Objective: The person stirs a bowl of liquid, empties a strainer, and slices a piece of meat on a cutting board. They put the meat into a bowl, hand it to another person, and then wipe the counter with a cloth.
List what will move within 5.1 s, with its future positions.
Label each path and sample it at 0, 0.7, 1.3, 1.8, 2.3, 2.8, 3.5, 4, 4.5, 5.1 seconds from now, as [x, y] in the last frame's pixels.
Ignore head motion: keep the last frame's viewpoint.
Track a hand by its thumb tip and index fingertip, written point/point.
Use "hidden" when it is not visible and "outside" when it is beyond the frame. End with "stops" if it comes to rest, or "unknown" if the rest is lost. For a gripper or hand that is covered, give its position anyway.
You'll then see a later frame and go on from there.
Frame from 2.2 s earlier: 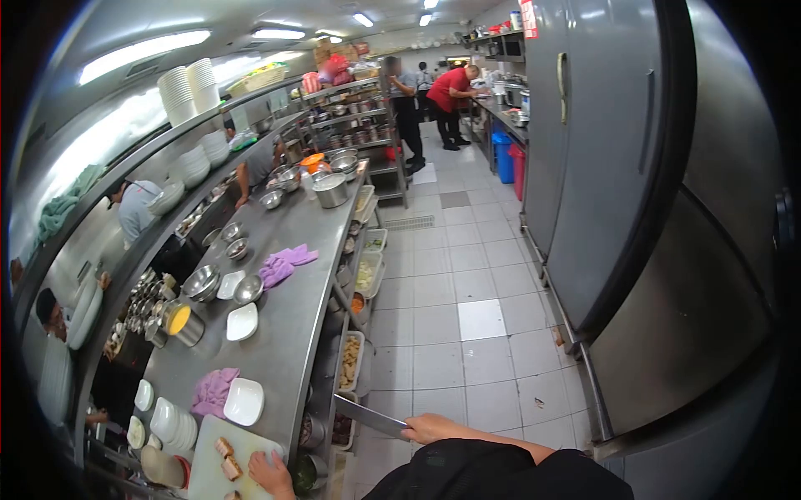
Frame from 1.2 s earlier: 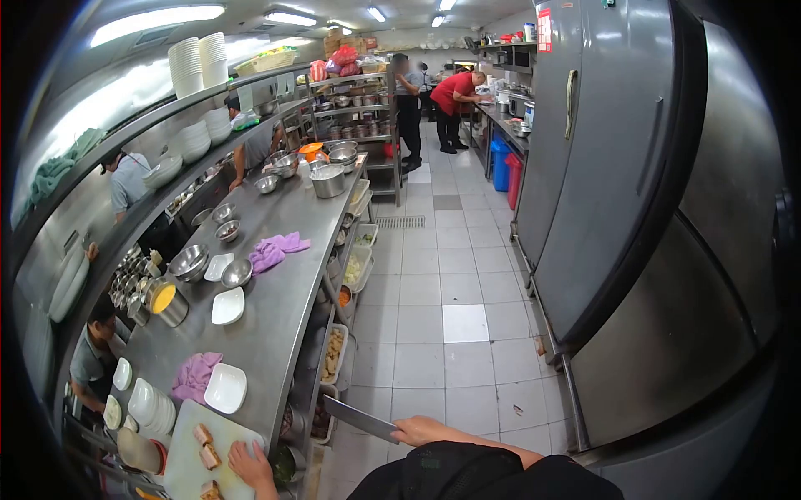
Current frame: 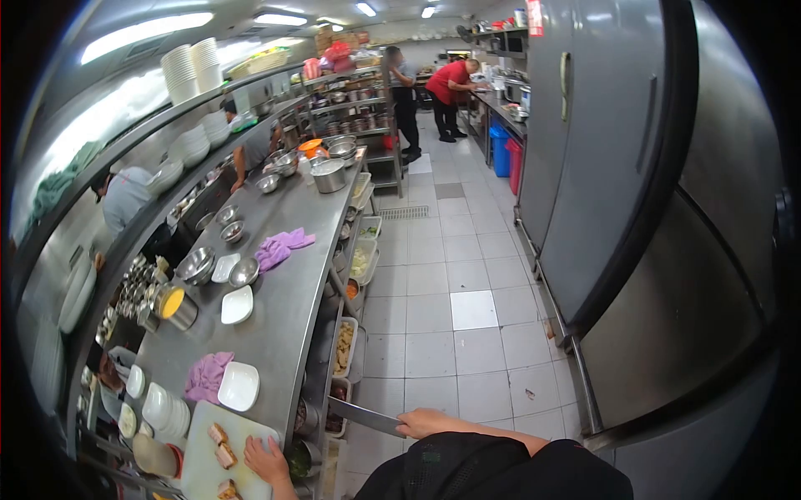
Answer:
steel cleaver: [368, 419] [381, 412] [381, 413] [378, 415] [372, 419] [318, 424] [234, 464] [233, 461] [226, 462] [220, 481]
golden-skinned pork belly slab: [229, 490] [229, 490] [229, 490] [229, 490] [229, 490] [229, 490] [218, 495] outside [226, 496] outside
left hand: [269, 440]/[258, 442] [271, 441]/[259, 442] [271, 441]/[260, 442] [269, 441]/[258, 442] [270, 441]/[259, 443] [261, 460]/[257, 456] [230, 494]/[210, 493] outside/[199, 491] [242, 495]/[223, 489] [240, 491]/[225, 490]
right hand: [398, 428]/[403, 426] [412, 424]/[416, 424] [410, 426]/[415, 425] [408, 427]/[413, 426] [402, 431]/[408, 429] [350, 439]/[360, 434] [257, 464]/[268, 459] [250, 453]/[257, 445] [248, 458]/[254, 451] [236, 477]/[240, 470]

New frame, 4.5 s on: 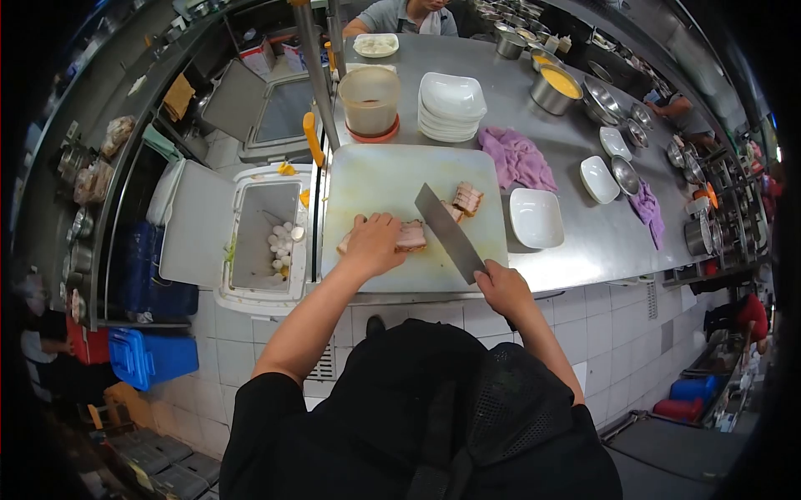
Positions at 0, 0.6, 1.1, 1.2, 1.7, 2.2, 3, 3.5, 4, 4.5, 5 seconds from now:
steel cleaver: [452, 235] [427, 242] [413, 213] [419, 217] [401, 218] [423, 226] [386, 234] [391, 234] [381, 247] [371, 242] [368, 217]
golden-skinned pork belly slab: [390, 236] [375, 243] [376, 239] [378, 240] [374, 242] [376, 241] [354, 247] [361, 253] stops
left hand: [404, 259]/[396, 227] [411, 258]/[399, 232] [406, 259]/[398, 234] [405, 258]/[398, 236] [408, 256]/[401, 239] [410, 258]/[410, 232] [363, 258]/[344, 242] [368, 275]/[360, 243] [368, 266]/[356, 245] [362, 266]/[349, 247] [365, 266]/[352, 242]
right hand: [479, 275]/[487, 276] [456, 277]/[468, 280] [440, 251]/[450, 253] [449, 252]/[460, 256] [425, 254]/[434, 251] [454, 256]/[464, 259] [416, 265]/[424, 261] [421, 282]/[425, 273] [417, 285]/[430, 280] [405, 268]/[416, 266] [401, 256]/[411, 254]

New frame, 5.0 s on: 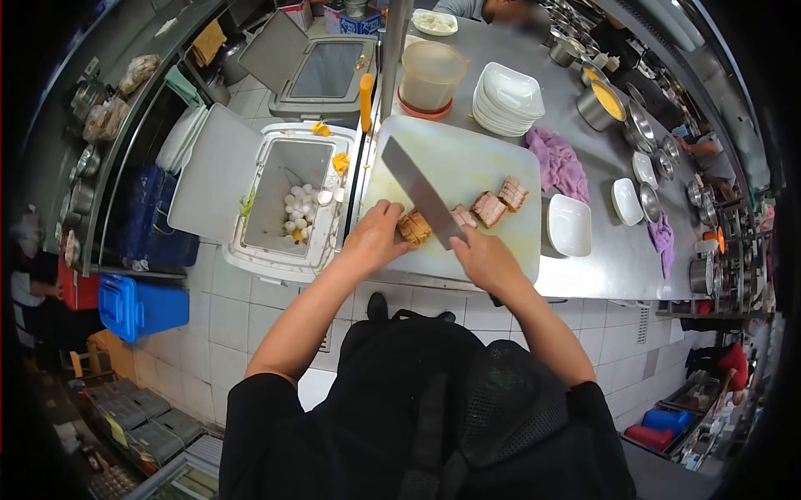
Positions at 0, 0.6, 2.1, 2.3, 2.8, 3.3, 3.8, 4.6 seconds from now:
steel cleaver: [423, 194] [413, 200] [353, 162] stops
square pork belly chunk: [489, 209] [489, 209] [489, 209] [489, 209] [501, 199] [515, 189] stops
golden-skinned pork belly slab: [413, 227] [415, 227] [417, 224] [417, 224] [417, 224] [417, 224] [417, 220] [434, 226]
left hand: [410, 244]/[400, 217] [415, 240]/[409, 212] [453, 244]/[448, 225] [490, 235]/[482, 202] [501, 220]/[487, 189] [510, 207]/[491, 176] [451, 245]/[446, 210] [454, 197]/[426, 163]
right hand: [455, 241]/[462, 240] [442, 239]/[449, 236] [508, 203]/[505, 186] [520, 219]/[515, 194] [521, 207]/[514, 188] [533, 198]/[525, 181] [473, 241]/[472, 213] [525, 199]/[520, 174]

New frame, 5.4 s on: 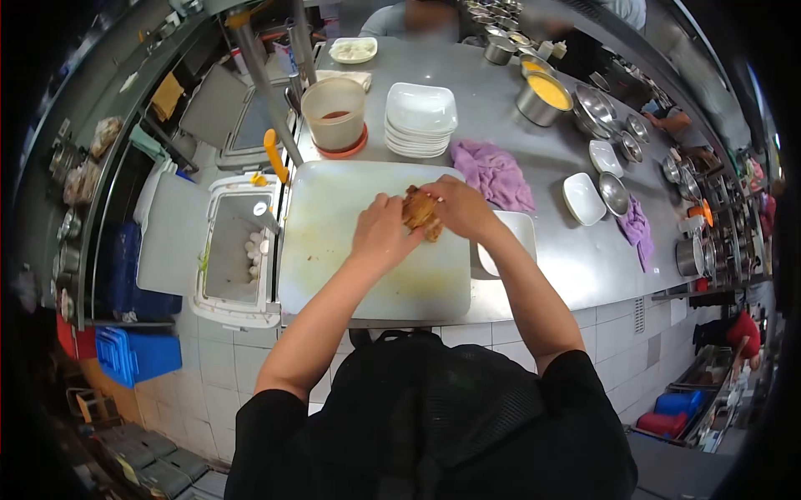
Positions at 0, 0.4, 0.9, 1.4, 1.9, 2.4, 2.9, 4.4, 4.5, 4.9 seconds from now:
white square bowl: [513, 240] [513, 240] [513, 240] [513, 240] [506, 243] [596, 322] [644, 360] [711, 338] [714, 337] [721, 332]
golden-skinned pork belly slab: [418, 209] [438, 216] [445, 221] [515, 242] [529, 245] [614, 332] [649, 361] [713, 338] [716, 337] [723, 332]
left hand: [420, 229]/[402, 203] [446, 209]/[425, 178] [438, 199]/[428, 190] [508, 227]/[501, 216] [528, 261]/[532, 240] [604, 341]/[611, 320] [658, 321]/[657, 316] [680, 313]/[676, 310] [695, 316]/[693, 313] [694, 312]/[691, 308]
right hand: [437, 201]/[425, 190] [451, 241]/[456, 210] [440, 242]/[452, 222] [518, 264]/[528, 245] [525, 261]/[524, 259] [602, 341]/[597, 334] [645, 379]/[641, 375] [711, 348]/[709, 347] [714, 347]/[713, 346] [721, 340]/[719, 339]

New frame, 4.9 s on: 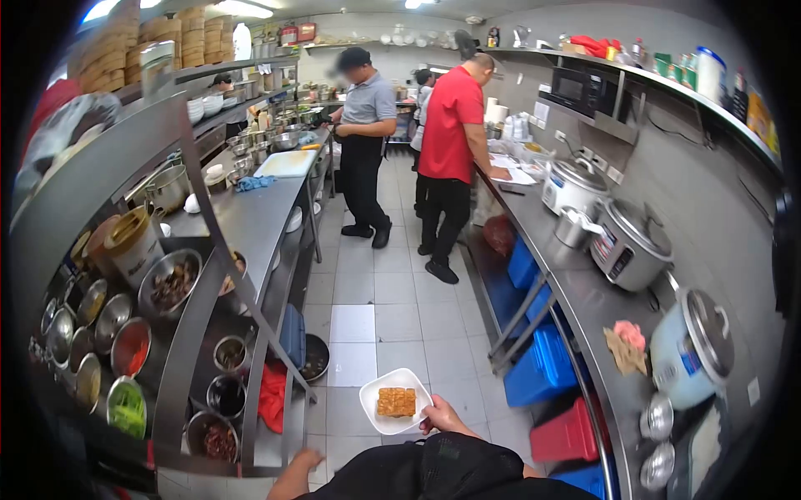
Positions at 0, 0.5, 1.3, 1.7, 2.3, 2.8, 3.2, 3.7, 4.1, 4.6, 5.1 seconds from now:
white square bowl: [396, 401] [401, 284] [391, 202] [396, 194] [397, 184] [396, 182] [398, 186] [400, 189] [400, 186] [402, 170] [403, 147]
golden-skinned pork belly slab: [396, 401] [401, 283] [391, 201] [396, 193] [397, 183] [395, 181] [397, 185] [400, 188] [400, 185] [402, 169] [403, 146]
left hand: [326, 462]/[320, 457] [329, 378]/[324, 385] [373, 192]/[373, 197] [377, 183]/[379, 189] [374, 178]/[374, 183] [344, 233]/[342, 237] [342, 229]/[339, 234] [348, 225]/[345, 229] [347, 223]/[344, 228] [338, 223]/[334, 227] [329, 234]/[325, 237]
right hand: [425, 410]/[420, 404] [418, 280]/[417, 279] [405, 204]/[403, 205] [408, 193]/[407, 195] [405, 184]/[406, 185] [404, 182]/[405, 183] [407, 186]/[407, 187] [409, 191]/[410, 191] [409, 187]/[409, 188] [409, 173]/[409, 174] [409, 150]/[408, 151]

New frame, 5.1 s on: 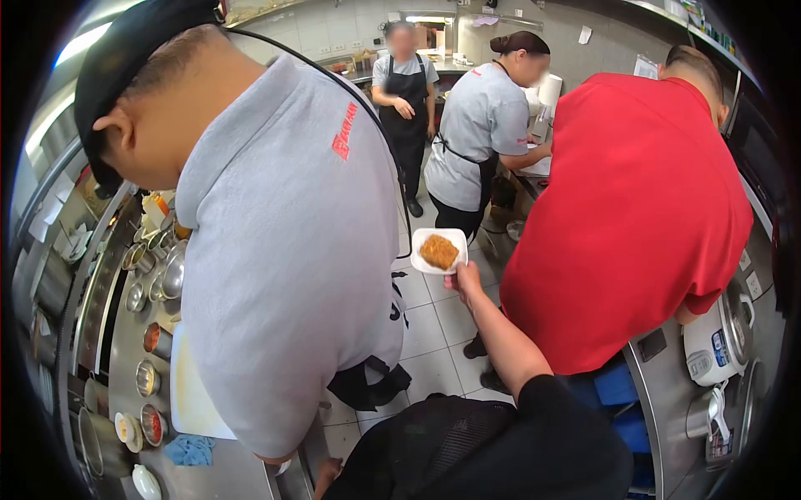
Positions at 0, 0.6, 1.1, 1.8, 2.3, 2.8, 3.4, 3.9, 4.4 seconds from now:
white square bowl: [439, 251] [418, 185] [405, 184] hidden hidden hidden hidden hidden hidden
golden-skinned pork belly slab: [439, 251] [417, 186] [405, 184] hidden hidden hidden hidden hidden hidden
left hand: [347, 465]/[342, 463] [376, 487]/[374, 491] [393, 488]/[394, 491] outside outside outside unknown
right hand: [457, 264]/[454, 263] [429, 196]/[426, 197] [416, 188]/[412, 194] [415, 318]/[414, 322] outside unknown

